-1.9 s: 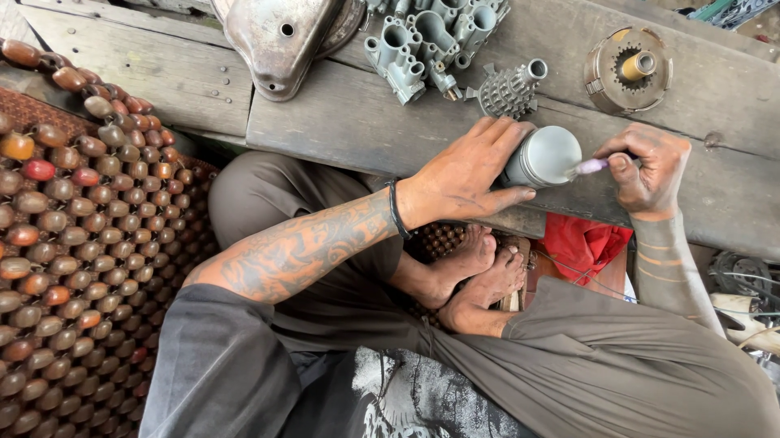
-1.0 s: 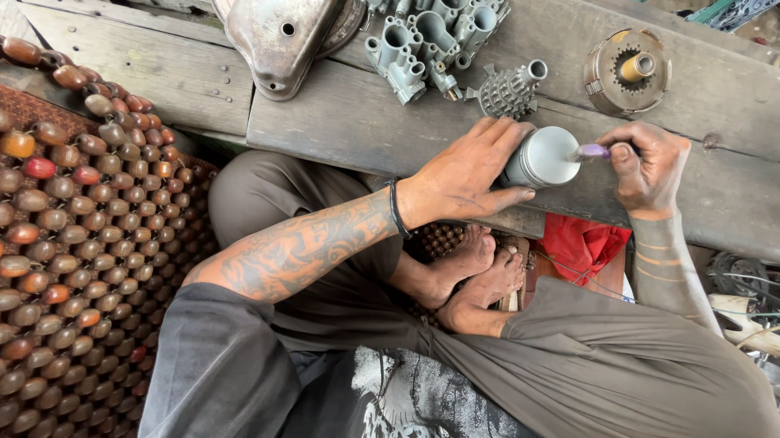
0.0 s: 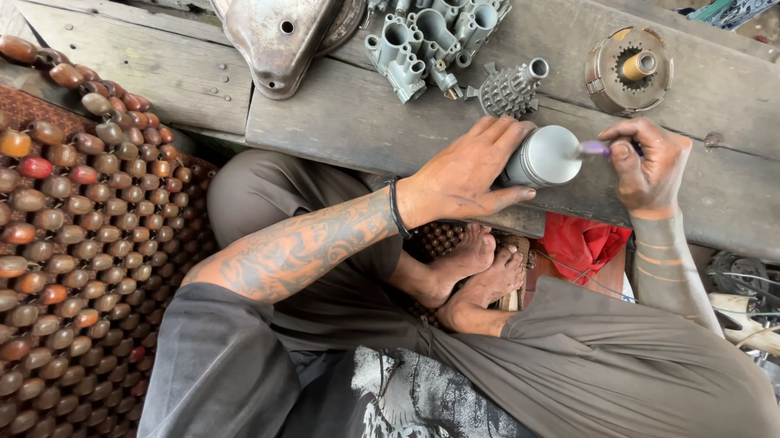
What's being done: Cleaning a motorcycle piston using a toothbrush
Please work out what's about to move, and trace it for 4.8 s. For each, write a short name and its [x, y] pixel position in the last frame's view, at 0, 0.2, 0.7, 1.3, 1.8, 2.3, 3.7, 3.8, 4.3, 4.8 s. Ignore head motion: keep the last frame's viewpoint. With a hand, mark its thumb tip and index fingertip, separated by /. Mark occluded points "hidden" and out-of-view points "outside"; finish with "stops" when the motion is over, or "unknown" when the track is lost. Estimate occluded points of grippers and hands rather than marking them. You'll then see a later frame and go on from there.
left hand: [527, 193]/[533, 129] [526, 193]/[534, 129] [526, 193]/[532, 129] [525, 193]/[530, 129] [525, 193]/[531, 129] [526, 194]/[531, 130] [524, 194]/[529, 132] [525, 194]/[531, 130] [525, 197]/[533, 134] [533, 193]/[550, 129]

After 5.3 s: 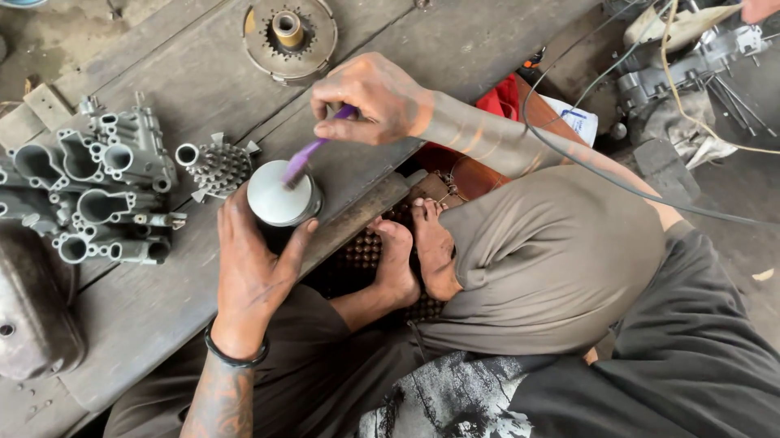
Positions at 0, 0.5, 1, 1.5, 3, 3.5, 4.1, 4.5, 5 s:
silver motorcycle piston: [284, 196] [284, 196] [285, 195] [278, 199] [257, 203] [254, 200] [264, 199] [261, 196] [238, 224]
purple toothbrush: [313, 146] [315, 144] [326, 142] [319, 152] [309, 163] [297, 156] [302, 132] [308, 163] [292, 181]
left hand: [311, 228]/[261, 180] [316, 227]/[264, 183] [318, 228]/[262, 179] [314, 229]/[256, 181] [284, 234]/[226, 191] [283, 235]/[201, 189] [279, 233]/[205, 173] [296, 220]/[202, 158] [290, 242]/[181, 188]
right hand: [320, 135]/[331, 121] [322, 131]/[339, 120] [327, 133]/[345, 121] [320, 142]/[337, 122] [301, 154]/[307, 132] [292, 140]/[315, 123] [302, 117]/[329, 109] [299, 148]/[321, 121] [279, 171]/[287, 145]

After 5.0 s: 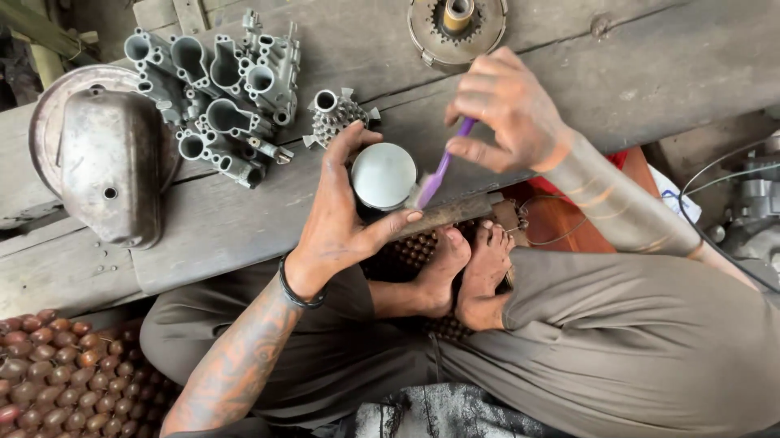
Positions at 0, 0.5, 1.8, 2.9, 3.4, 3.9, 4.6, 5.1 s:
purple toothbrush: [445, 161] [448, 150] [430, 154] [428, 142] [430, 139] [437, 135] [436, 123] [441, 149]
left hand: [416, 216]/[357, 126] [404, 204]/[355, 134] [399, 210]/[358, 138] stops
right hand: [442, 147]/[454, 125] [446, 121]/[452, 104] [440, 136]/[465, 124] [443, 129]/[476, 123] [441, 128]/[470, 120] [454, 125]/[474, 118] [448, 113]/[472, 109] [446, 136]/[466, 116]

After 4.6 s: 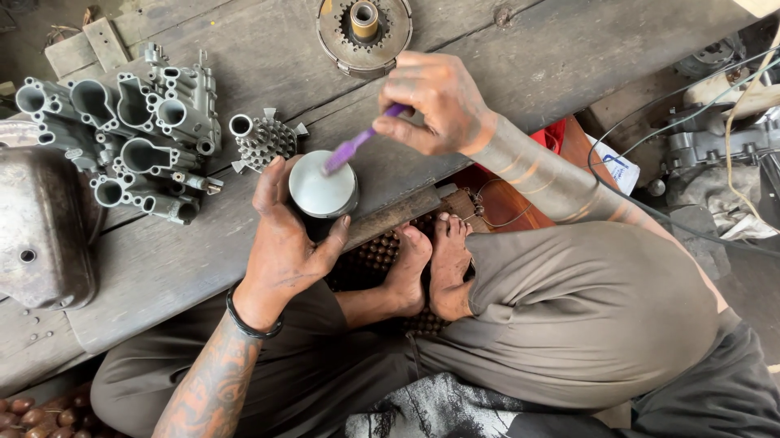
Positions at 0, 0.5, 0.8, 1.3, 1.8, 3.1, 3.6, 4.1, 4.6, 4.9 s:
silver motorcycle piston: [323, 186] [325, 186] [334, 194] [334, 196] [344, 191] [338, 224] [296, 214] [300, 319] [351, 337] [349, 335]
purple toothbrush: [362, 137] [372, 161] [389, 172] [393, 179] [398, 165] [377, 135] [372, 126] [413, 315] [403, 380] [405, 384]
left hand: [339, 223]/[276, 161] [342, 223]/[289, 161] [353, 234]/[306, 170] [353, 234]/[306, 171] [362, 227]/[307, 167] [362, 253]/[313, 196] [277, 235]/[269, 185] [278, 347]/[271, 264] [342, 341]/[334, 298] [343, 335]/[335, 299]
right hand: [370, 127]/[395, 118] [374, 148]/[391, 126] [389, 161]/[401, 141] [388, 169]/[406, 147] [395, 154]/[408, 141] [398, 137]/[412, 132] [425, 157]/[423, 159] [480, 331]/[435, 314] [433, 403]/[419, 382] [442, 408]/[413, 380]

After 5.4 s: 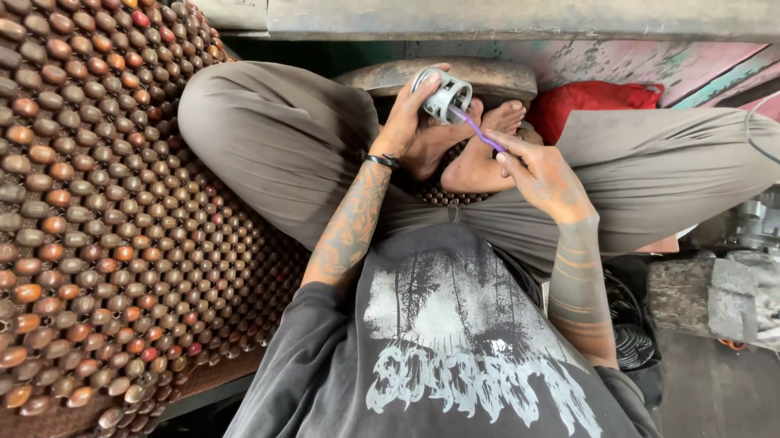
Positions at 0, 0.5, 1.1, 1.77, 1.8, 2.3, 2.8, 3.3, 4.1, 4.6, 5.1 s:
silver motorcycle piston: [442, 95] outside outside outside outside outside outside outside outside outside outside
purple toothbrush: [480, 133] [551, 33] outside outside outside outside outside outside outside outside outside
left hand: [432, 81]/[448, 67] [508, 7]/outside outside outside outside outside outside outside outside outside outside
right hand: [504, 163]/[492, 139] [573, 53]/[561, 37] outside outside outside outside outside outside outside outside outside

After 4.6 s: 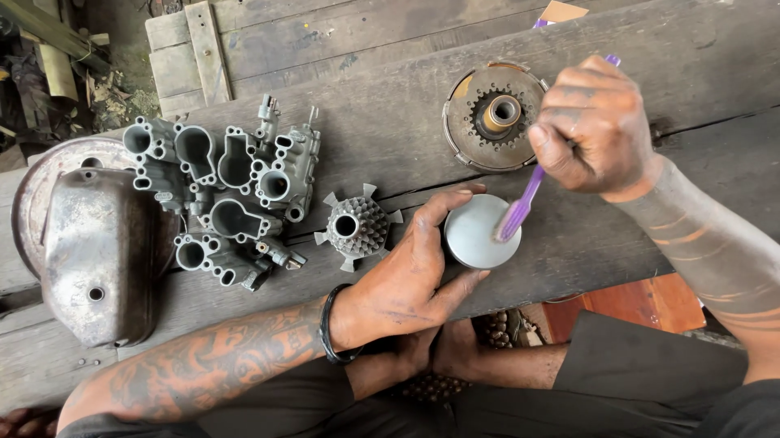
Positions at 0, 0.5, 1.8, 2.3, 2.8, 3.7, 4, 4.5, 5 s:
silver motorcycle piston: [483, 231] [483, 233] [479, 238] [478, 236] [478, 234] [489, 238] [484, 244] [488, 242] [483, 250]
purple toothbrush: [533, 185] [549, 190] [537, 190] [499, 188] [513, 211] [518, 168] [508, 217] [537, 169] [525, 208]
left hand: [482, 272]/[464, 195] [481, 274]/[466, 197] [479, 280]/[462, 200] [480, 275]/[457, 198] [478, 274]/[457, 193] [479, 276]/[442, 191] [486, 281]/[464, 201] [484, 281]/[458, 199] [488, 292]/[468, 200]
right hand: [532, 125]/[549, 146] [530, 131]/[572, 148] [545, 151]/[530, 146] [504, 143]/[512, 150] [513, 163]/[520, 171] [525, 123]/[540, 133] [507, 177]/[526, 176] [547, 134]/[560, 135] [523, 166]/[539, 167]

